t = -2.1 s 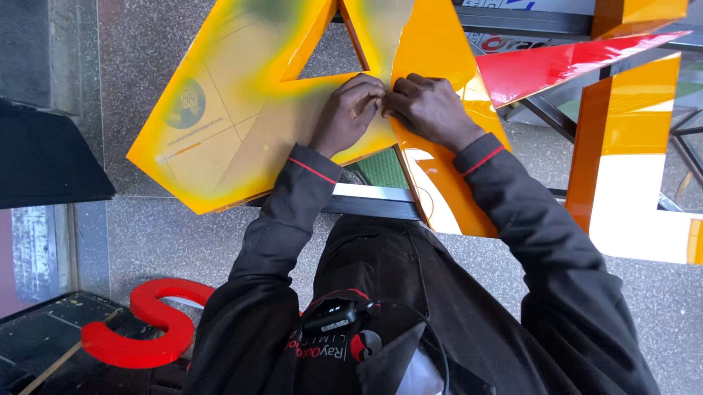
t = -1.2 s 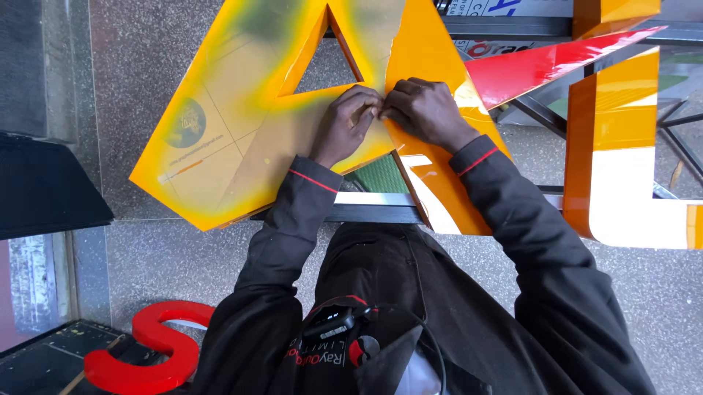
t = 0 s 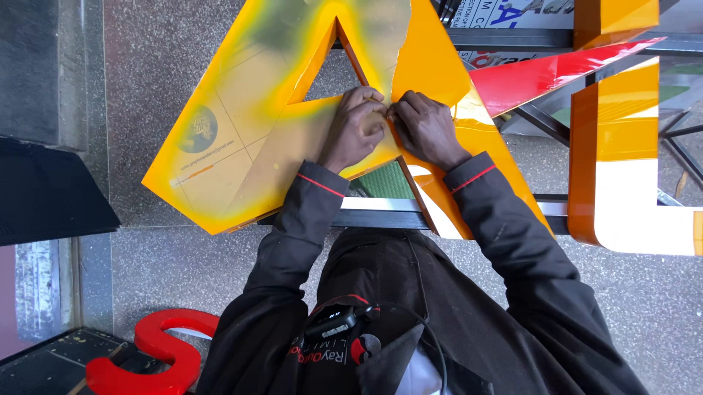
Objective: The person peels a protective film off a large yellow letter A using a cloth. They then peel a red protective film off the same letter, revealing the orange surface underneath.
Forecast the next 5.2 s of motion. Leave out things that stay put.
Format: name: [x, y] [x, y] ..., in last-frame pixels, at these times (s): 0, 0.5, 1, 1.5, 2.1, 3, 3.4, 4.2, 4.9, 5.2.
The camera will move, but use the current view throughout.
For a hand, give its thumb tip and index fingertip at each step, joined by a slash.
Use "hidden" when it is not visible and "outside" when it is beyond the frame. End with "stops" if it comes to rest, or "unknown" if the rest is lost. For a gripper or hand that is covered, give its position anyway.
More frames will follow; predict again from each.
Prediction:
tan protective paper film: [379, 77] [379, 77] [376, 83] [388, 67] [371, 40] [366, 10] [374, 3] outside outside outside
left hand: [387, 128]/[386, 118] [384, 108]/[382, 108] [365, 84]/[375, 82] [392, 77]/[389, 47] [387, 48]/[370, 61] [378, 18]/[361, 16] [376, 38]/[368, 1] outside outside outside
right hand: [391, 121]/[395, 120] [395, 112]/[396, 97] [383, 92]/[381, 86] [388, 68]/[383, 69] [389, 68]/[411, 39] [367, 13]/outside [376, 12]/[380, 16] [377, 10]/outside [375, 17]/[385, 15] [376, 19]/[386, 15]

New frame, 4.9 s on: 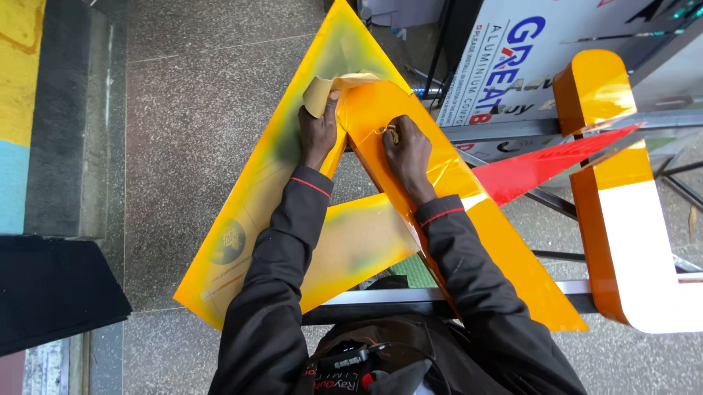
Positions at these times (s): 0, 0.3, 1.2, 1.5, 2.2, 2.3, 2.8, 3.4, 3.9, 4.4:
tan protective paper film: [321, 94] [294, 98] [251, 142] [341, 188] [343, 179] [351, 176] [376, 171] [434, 134] [422, 115] [449, 92]
left hand: [337, 91]/[336, 98] [310, 93]/[308, 87] [240, 154]/[226, 139] [367, 194]/[371, 186] [330, 171]/[332, 154] [347, 180]/[352, 160] [377, 191]/[382, 157] [424, 104]/[414, 92] [405, 68]/[404, 71] [409, 89]/[417, 84]
right hand: [382, 130]/[391, 129] [383, 131]/[391, 129] [384, 119]/[384, 112] [360, 150]/[347, 142] [366, 169]/[346, 147] [367, 174]/[350, 148] [379, 149]/[367, 152] [426, 141]/[430, 138] [413, 120]/[429, 93] [443, 96]/[451, 71]

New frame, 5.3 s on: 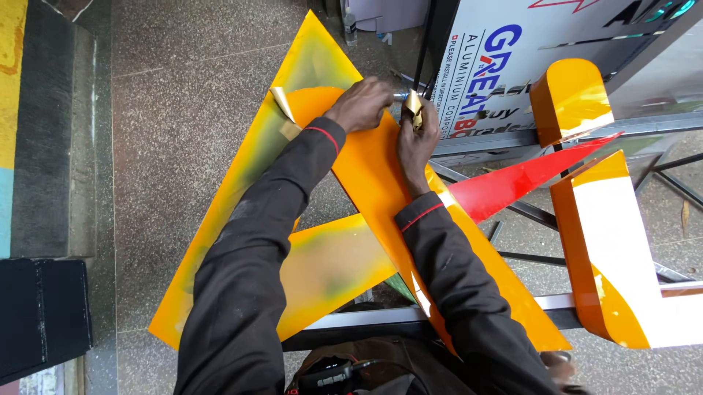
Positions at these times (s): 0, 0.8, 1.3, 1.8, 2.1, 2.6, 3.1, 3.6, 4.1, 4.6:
tan protective paper film: [414, 109] [372, 119] [357, 125] [340, 109] [339, 103] [331, 100] [324, 90] stops
left hand: [390, 105]/[380, 112] [383, 104]/[378, 79] [371, 74]/[368, 74] [347, 49]/[345, 43] [329, 47]/[324, 36] [315, 29]/[332, 27] [362, 58]/[334, 64] [334, 28]/[329, 40] [305, 11]/[306, 23] [247, 32]/[266, 45]
right hand: [408, 107]/[411, 99] [371, 130]/[377, 100] [354, 134]/[357, 112] [338, 121]/[341, 98] [333, 114]/[334, 93] [330, 113]/[332, 89] [326, 102]/[332, 77] stops

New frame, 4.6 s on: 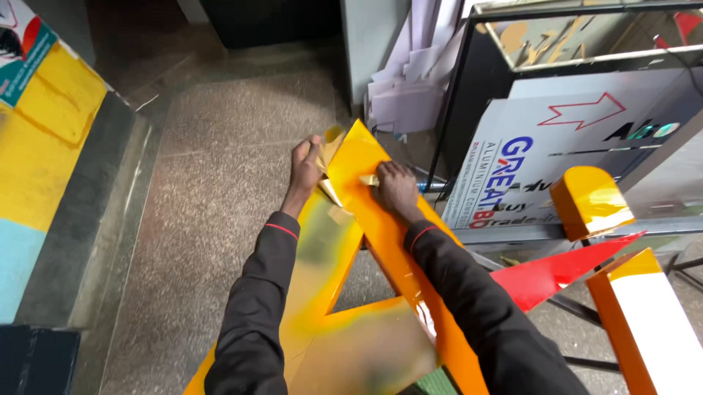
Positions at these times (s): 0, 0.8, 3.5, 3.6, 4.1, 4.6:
tan protective paper film: [370, 180] [368, 179] [478, 368] [464, 354] [402, 289] [308, 271]
left hand: [317, 134]/[329, 143] [315, 251]/[322, 266] [463, 355]/[458, 346] [458, 356]/[452, 346] [378, 314]/[388, 286] [318, 204]/[318, 175]

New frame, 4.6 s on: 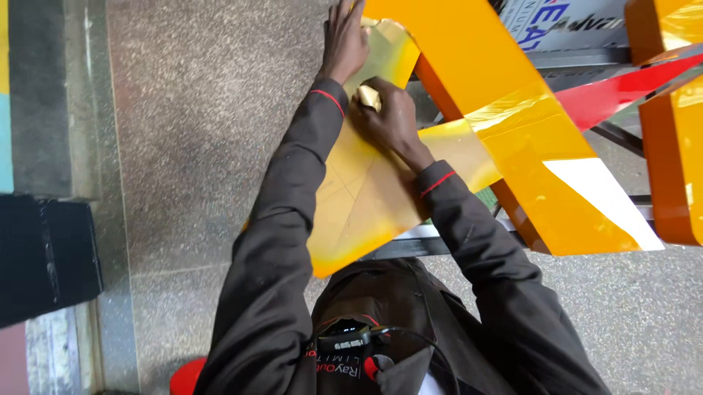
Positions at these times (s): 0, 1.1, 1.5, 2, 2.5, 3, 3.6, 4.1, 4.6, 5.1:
tan protective paper film: [369, 99] [371, 58] [369, 71] [384, 101] [476, 44] [426, 83] [426, 81] [429, 78] [421, 91] [399, 104]
left hand: [374, 17]/outside [368, 29]/[376, 34] outside [404, 77]/[399, 70] [391, 24]/[406, 8] [391, 13]/[390, 14] [400, 20]/[402, 22] [409, 30]/[414, 33] [389, 72]/[395, 72] [360, 101]/[371, 81]
right hand: [352, 98]/[358, 95] [369, 82]/[385, 8] [360, 91]/[368, 78] [374, 76]/[379, 31] [464, 47]/[469, 40] [431, 88]/[426, 57] [433, 86]/[430, 66] [425, 83]/[428, 44] [411, 91]/[401, 54] [406, 118]/[388, 100]

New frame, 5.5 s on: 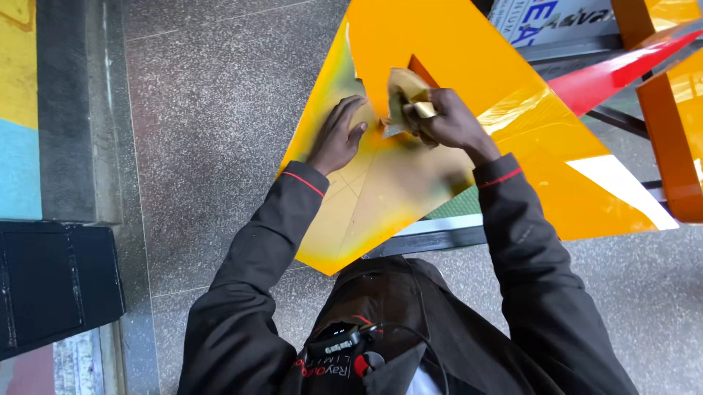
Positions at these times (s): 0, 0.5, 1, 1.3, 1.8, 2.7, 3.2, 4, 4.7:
tan protective paper film: [411, 104] [560, 114] [497, 132] [466, 167] [406, 212] [264, 194] [325, 97] [276, 46] [299, 36]
left hand: [369, 123]/[372, 97] [376, 125]/[375, 103] [461, 138]/[447, 97] [480, 192]/[451, 149] [404, 203]/[386, 194] [249, 191]/[243, 152] [310, 79]/[320, 71] [292, 10]/outside [313, 10]/outside
right hand: [410, 118]/[413, 129] [655, 95]/[596, 80] [522, 118]/[491, 117] [462, 173]/[448, 154] [413, 246]/[432, 183] [241, 201]/[251, 189] [308, 103]/[321, 110] [274, 52]/[282, 45] [297, 48]/[306, 38]

